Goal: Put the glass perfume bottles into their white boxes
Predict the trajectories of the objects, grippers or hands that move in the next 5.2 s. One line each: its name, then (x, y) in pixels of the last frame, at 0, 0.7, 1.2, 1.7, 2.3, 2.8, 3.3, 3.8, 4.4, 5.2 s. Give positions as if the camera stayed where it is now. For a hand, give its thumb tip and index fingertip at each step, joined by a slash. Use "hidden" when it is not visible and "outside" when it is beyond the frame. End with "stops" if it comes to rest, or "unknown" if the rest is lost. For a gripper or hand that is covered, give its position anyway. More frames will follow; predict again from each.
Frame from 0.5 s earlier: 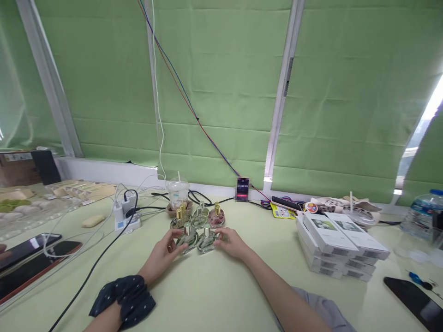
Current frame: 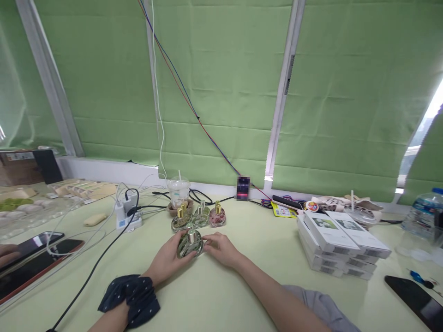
clear glass perfume bottle with silver cap: (188, 241) (151, 230) stops
clear glass perfume bottle with silver cap: (192, 247) (150, 236) stops
white perfume box with flower picture: (328, 232) (328, 232) (328, 232) (328, 232) (334, 234) (249, 235) (206, 264) (204, 276) (206, 278) (209, 271)
left hand: (194, 250)/(190, 235) (159, 237)/(147, 231) unknown
right hand: (204, 249)/(200, 239) (207, 250)/(203, 245) (229, 246)/(226, 238) (368, 246)/(362, 259) (352, 239)/(354, 246) (268, 258)/(276, 264) (214, 301)/(215, 277) (215, 308)/(211, 281) (215, 306)/(213, 280) (219, 296)/(215, 273)

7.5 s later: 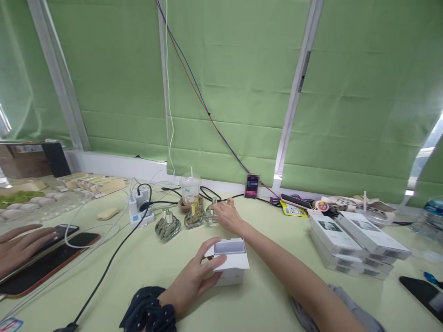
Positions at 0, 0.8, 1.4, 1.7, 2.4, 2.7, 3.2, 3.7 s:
clear glass perfume bottle with silver cap: (212, 216) (235, 240) (233, 247) (234, 247) (234, 248) (234, 249) (231, 250) hidden
left hand: (214, 270)/(228, 258) (215, 268)/(228, 258) (218, 265)/(217, 243) (230, 262)/(211, 229) (230, 260)/(211, 228) (231, 262)/(212, 229) (228, 260)/(217, 233) (225, 264)/(212, 240)
right hand: (214, 216)/(211, 209) (243, 242)/(251, 224) (236, 254)/(236, 234) (236, 254)/(235, 235) (237, 253)/(232, 240) (238, 254)/(231, 250) (248, 243)/(242, 233) (251, 247)/(237, 249)

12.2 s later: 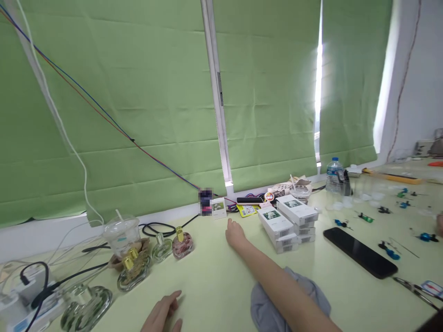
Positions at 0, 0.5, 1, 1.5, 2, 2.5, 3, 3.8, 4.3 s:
white perfume box with flower picture: (276, 221) (272, 215) (274, 217) (203, 281) (202, 282) (210, 292) (207, 294) (203, 290) (202, 288)
right hand: (230, 230)/(229, 221) (271, 232)/(265, 218) (277, 232)/(271, 222) (199, 324)/(193, 298) (209, 262)/(210, 252) (217, 269)/(203, 267) (213, 280)/(214, 262) (212, 280)/(217, 265) (212, 280)/(217, 265)

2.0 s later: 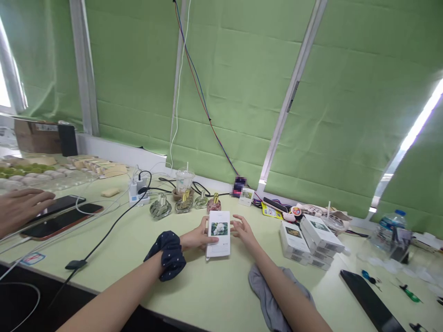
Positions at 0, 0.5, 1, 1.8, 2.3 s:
white perfume box with flower picture: (219, 233) (223, 242) (221, 241) (221, 237) (220, 236)
left hand: (221, 239)/(215, 221) (220, 251)/(224, 223) (223, 235)/(224, 222) (223, 229)/(218, 231) (222, 231)/(223, 215)
right hand: (233, 221)/(233, 218) (239, 226)/(228, 222) (234, 231)/(236, 223) stops

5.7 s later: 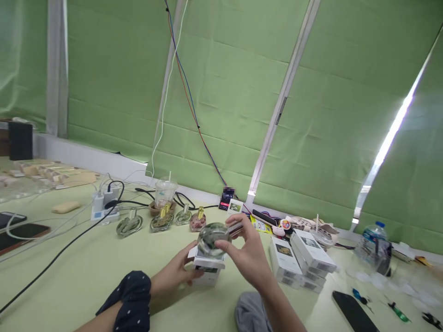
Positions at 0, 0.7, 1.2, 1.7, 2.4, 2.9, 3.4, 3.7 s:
clear glass perfume bottle with silver cap: (214, 239) (216, 243) (214, 246) (214, 246) (215, 248) stops
left hand: (205, 269)/(208, 246) (209, 267)/(211, 245) (214, 262)/(215, 252) stops
right hand: (217, 242)/(225, 227) (213, 250)/(214, 230) (211, 254)/(212, 233) (216, 249)/(216, 232) (217, 234)/(212, 238) (215, 239)/(213, 242) (214, 242)/(212, 244) (213, 245)/(213, 246)

